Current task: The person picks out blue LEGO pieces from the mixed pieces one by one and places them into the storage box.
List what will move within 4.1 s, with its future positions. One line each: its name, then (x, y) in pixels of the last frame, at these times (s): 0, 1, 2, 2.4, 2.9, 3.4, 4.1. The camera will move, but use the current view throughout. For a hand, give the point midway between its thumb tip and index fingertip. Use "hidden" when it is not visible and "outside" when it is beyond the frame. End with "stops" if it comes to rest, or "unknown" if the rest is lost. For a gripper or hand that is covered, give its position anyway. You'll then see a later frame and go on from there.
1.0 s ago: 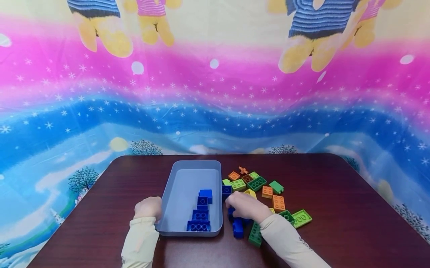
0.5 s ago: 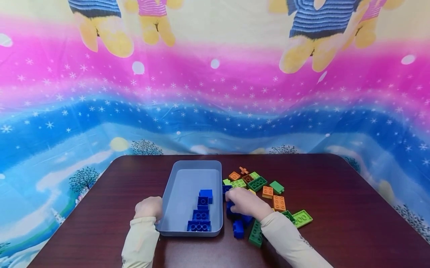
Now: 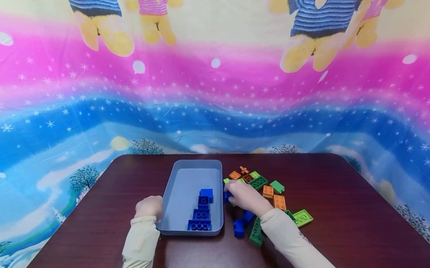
small blue LEGO brick: (228, 196) (220, 184) (204, 181) (202, 184) (203, 187) stops
right hand: (228, 197) (220, 185) (207, 181) (204, 183) (205, 186) (206, 189) (215, 191)

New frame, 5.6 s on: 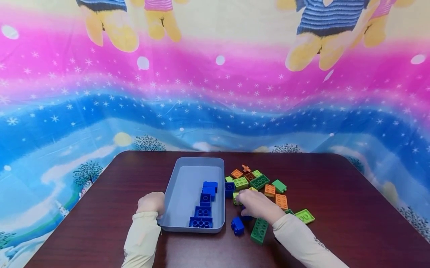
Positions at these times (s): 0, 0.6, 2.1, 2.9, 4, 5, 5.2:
small blue LEGO brick: (245, 212) (242, 210) (234, 196) (222, 185) (216, 184) (213, 183) (213, 182)
right hand: (242, 212) (244, 212) (236, 197) (224, 186) (217, 184) (214, 184) (213, 184)

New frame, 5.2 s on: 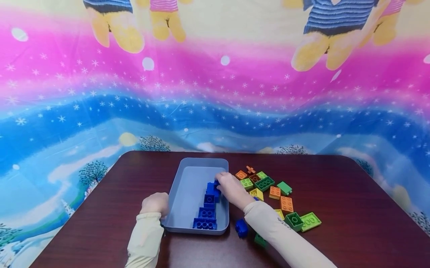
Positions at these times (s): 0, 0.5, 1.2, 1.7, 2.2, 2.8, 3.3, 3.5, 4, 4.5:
small blue LEGO brick: (257, 199) (257, 199) (257, 199) (257, 199) (251, 203) (250, 204) (249, 204) (249, 205) (245, 205) (240, 208)
right hand: (218, 185) (214, 183) (234, 181) (244, 193) (249, 204) (251, 206) (251, 205) (251, 205) (246, 206) (241, 208)

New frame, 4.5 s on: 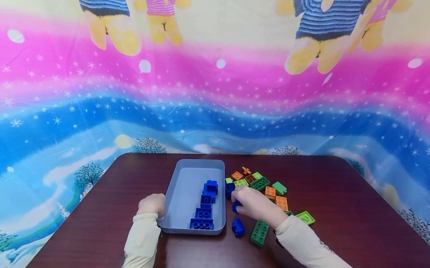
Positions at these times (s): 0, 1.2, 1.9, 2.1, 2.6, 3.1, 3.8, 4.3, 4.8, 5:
small blue LEGO brick: (236, 206) (228, 210) (219, 218) (218, 222) (216, 224) (214, 225) (216, 222) stops
right hand: (238, 208) (229, 210) (219, 220) (218, 224) (217, 226) (216, 226) (229, 210) (245, 207) (256, 207) (258, 210)

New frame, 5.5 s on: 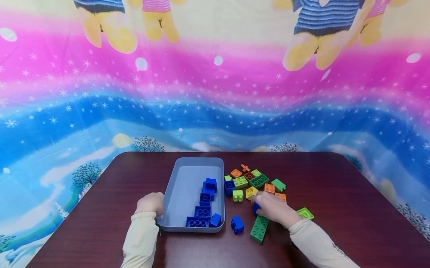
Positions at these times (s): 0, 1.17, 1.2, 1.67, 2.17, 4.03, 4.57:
blue square LEGO brick: (257, 208) (254, 205) (254, 206) (255, 202) (250, 193) (214, 204) (216, 205)
right hand: (257, 211) (254, 210) (254, 210) (254, 207) (247, 196) (212, 207) (215, 208)

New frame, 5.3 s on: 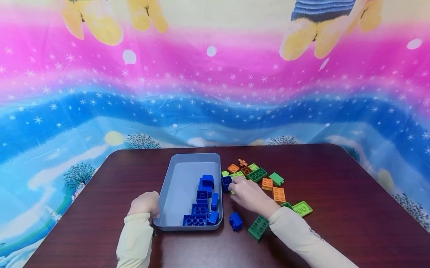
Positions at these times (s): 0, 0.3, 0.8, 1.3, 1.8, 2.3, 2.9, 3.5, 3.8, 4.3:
dark blue LEGO block: (226, 183) (226, 183) (226, 183) (226, 183) (227, 188) (228, 189) (226, 173) (216, 171) (213, 173) (209, 173)
right hand: (231, 195) (238, 191) (236, 188) (229, 186) (229, 188) (230, 190) (227, 174) (218, 172) (214, 174) (210, 174)

